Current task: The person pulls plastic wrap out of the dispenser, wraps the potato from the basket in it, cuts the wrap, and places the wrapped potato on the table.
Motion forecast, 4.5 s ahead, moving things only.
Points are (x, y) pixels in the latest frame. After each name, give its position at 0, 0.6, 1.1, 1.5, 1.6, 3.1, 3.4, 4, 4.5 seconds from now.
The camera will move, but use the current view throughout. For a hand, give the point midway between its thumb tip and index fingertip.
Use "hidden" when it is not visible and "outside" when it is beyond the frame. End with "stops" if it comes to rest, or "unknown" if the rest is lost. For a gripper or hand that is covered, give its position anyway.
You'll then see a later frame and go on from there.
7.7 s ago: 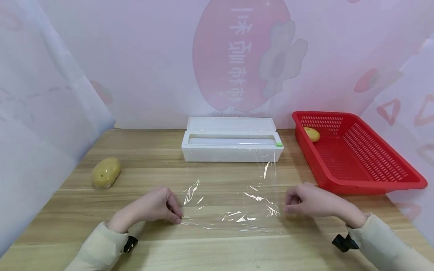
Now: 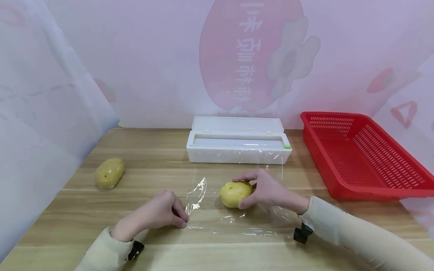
clear plastic wrap sheet: (236, 200) (236, 198) (235, 197) (236, 197) (236, 198) (237, 196) (237, 196) (236, 196) (236, 191)
yellow potato: (237, 194) (234, 202) stops
left hand: (180, 223) (180, 223) (179, 223) (181, 223) (181, 223) (181, 224) (181, 224) (181, 223) (181, 214)
right hand: (227, 194) (225, 203) (230, 202) (252, 208) (256, 221) (280, 216) (282, 225) (281, 230) (283, 214)

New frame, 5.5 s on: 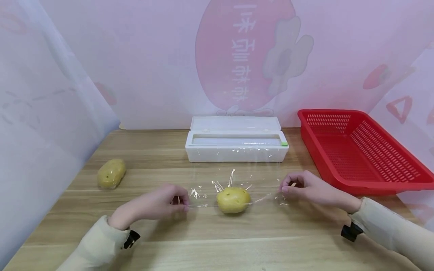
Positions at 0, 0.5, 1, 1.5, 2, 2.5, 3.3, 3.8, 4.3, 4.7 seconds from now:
clear plastic wrap sheet: (235, 183) (235, 180) (235, 180) (236, 180) (236, 179) (236, 179) (235, 176) (234, 172) (233, 168) (233, 167)
yellow potato: (233, 199) (233, 194) (233, 196) (233, 196) (232, 196) (233, 196) (231, 191) (230, 185) (230, 181) (231, 179)
left hand: (179, 209) (180, 196) (182, 200) (215, 192) (223, 196) (223, 194) (220, 182) (217, 170) (220, 182) (220, 180)
right hand: (274, 190) (269, 190) (267, 193) (267, 194) (267, 194) (265, 179) (230, 192) (229, 183) (227, 178) (226, 176)

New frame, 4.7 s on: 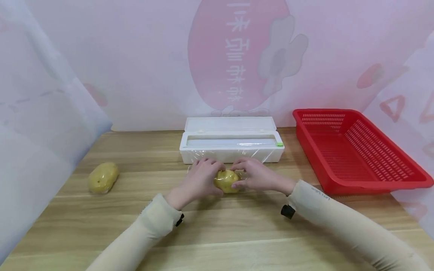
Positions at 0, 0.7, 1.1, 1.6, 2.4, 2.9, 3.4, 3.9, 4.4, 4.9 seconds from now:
clear plastic wrap sheet: (229, 169) (229, 166) (228, 166) (228, 166) (226, 163) (228, 162) (227, 161) stops
yellow potato: (227, 181) (226, 177) (225, 175) (225, 175) (225, 169) (227, 168) (226, 166) (227, 164) stops
left hand: (216, 182) (216, 177) (216, 176) (215, 174) (210, 171) (212, 169) (212, 166) stops
right hand: (222, 178) (222, 175) (222, 176) (222, 175) (220, 171) (220, 171) (221, 167) (224, 167) stops

